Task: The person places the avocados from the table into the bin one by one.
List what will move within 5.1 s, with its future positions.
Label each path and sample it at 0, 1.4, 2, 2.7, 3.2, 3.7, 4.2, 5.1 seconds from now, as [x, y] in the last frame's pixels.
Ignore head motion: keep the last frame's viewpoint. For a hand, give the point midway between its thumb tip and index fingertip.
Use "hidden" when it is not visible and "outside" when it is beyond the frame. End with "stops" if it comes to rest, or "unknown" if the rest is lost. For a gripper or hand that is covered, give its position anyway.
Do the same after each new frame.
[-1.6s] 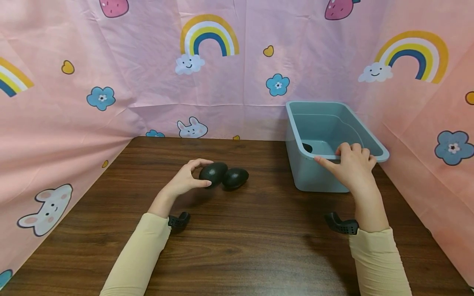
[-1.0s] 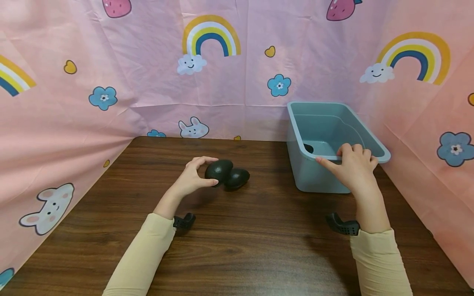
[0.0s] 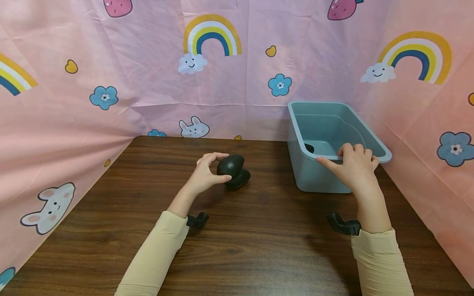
dark green avocado: [230, 167] [247, 156] [258, 151] [273, 149] [283, 143] [295, 142] [302, 139] [312, 137]
left hand: [223, 166] [240, 155] [251, 149] [265, 146] [275, 139] [286, 138] [294, 135] [304, 132]

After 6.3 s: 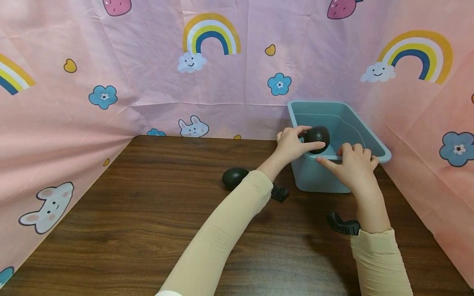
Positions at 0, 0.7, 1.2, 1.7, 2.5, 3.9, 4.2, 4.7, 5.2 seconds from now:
left hand: [310, 135] [311, 141] [309, 141] [304, 143] [294, 151] [275, 163] [271, 162] [262, 159] [254, 158]

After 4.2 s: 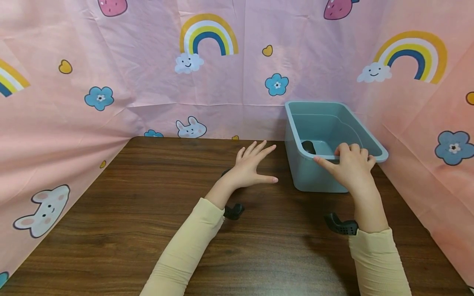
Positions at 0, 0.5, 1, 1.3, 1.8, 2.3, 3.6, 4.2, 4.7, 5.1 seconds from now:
left hand: [269, 162] [260, 159] [252, 159] [248, 159] [241, 160] [236, 160] [228, 169] [228, 173] stops

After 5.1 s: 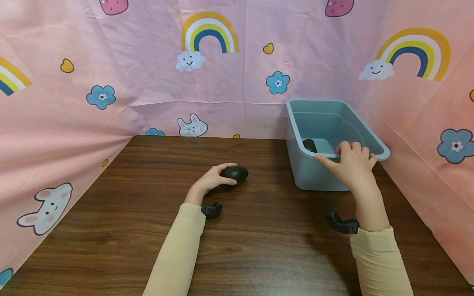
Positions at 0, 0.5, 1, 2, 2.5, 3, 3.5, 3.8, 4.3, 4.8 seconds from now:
dark green avocado: [235, 175] [235, 175] [234, 172] [234, 166] [234, 162] [236, 160] [238, 156] [239, 154] [240, 152] [244, 151]
left hand: [230, 173] [230, 173] [229, 170] [228, 163] [230, 160] [231, 158] [234, 155] [235, 152] [237, 150] [240, 149]

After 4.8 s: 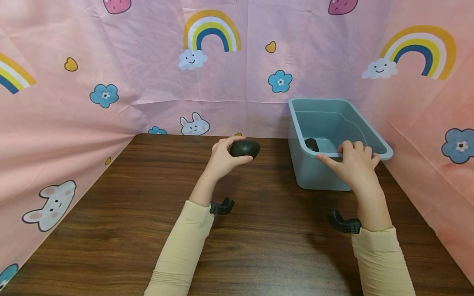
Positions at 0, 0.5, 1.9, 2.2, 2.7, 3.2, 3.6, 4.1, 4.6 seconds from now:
dark green avocado: [245, 150] [249, 148] [267, 145] [272, 141] [281, 134] [289, 131] [297, 131] [304, 130] [310, 130]
left hand: [242, 147] [245, 147] [264, 142] [269, 138] [276, 131] [285, 127] [292, 127] [300, 126] [306, 126]

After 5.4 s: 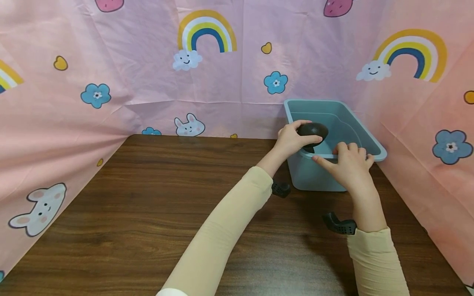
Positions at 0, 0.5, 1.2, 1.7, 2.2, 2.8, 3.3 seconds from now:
left hand: [309, 130] [312, 134] [313, 138] [313, 138] [311, 139] [305, 138] [282, 136]

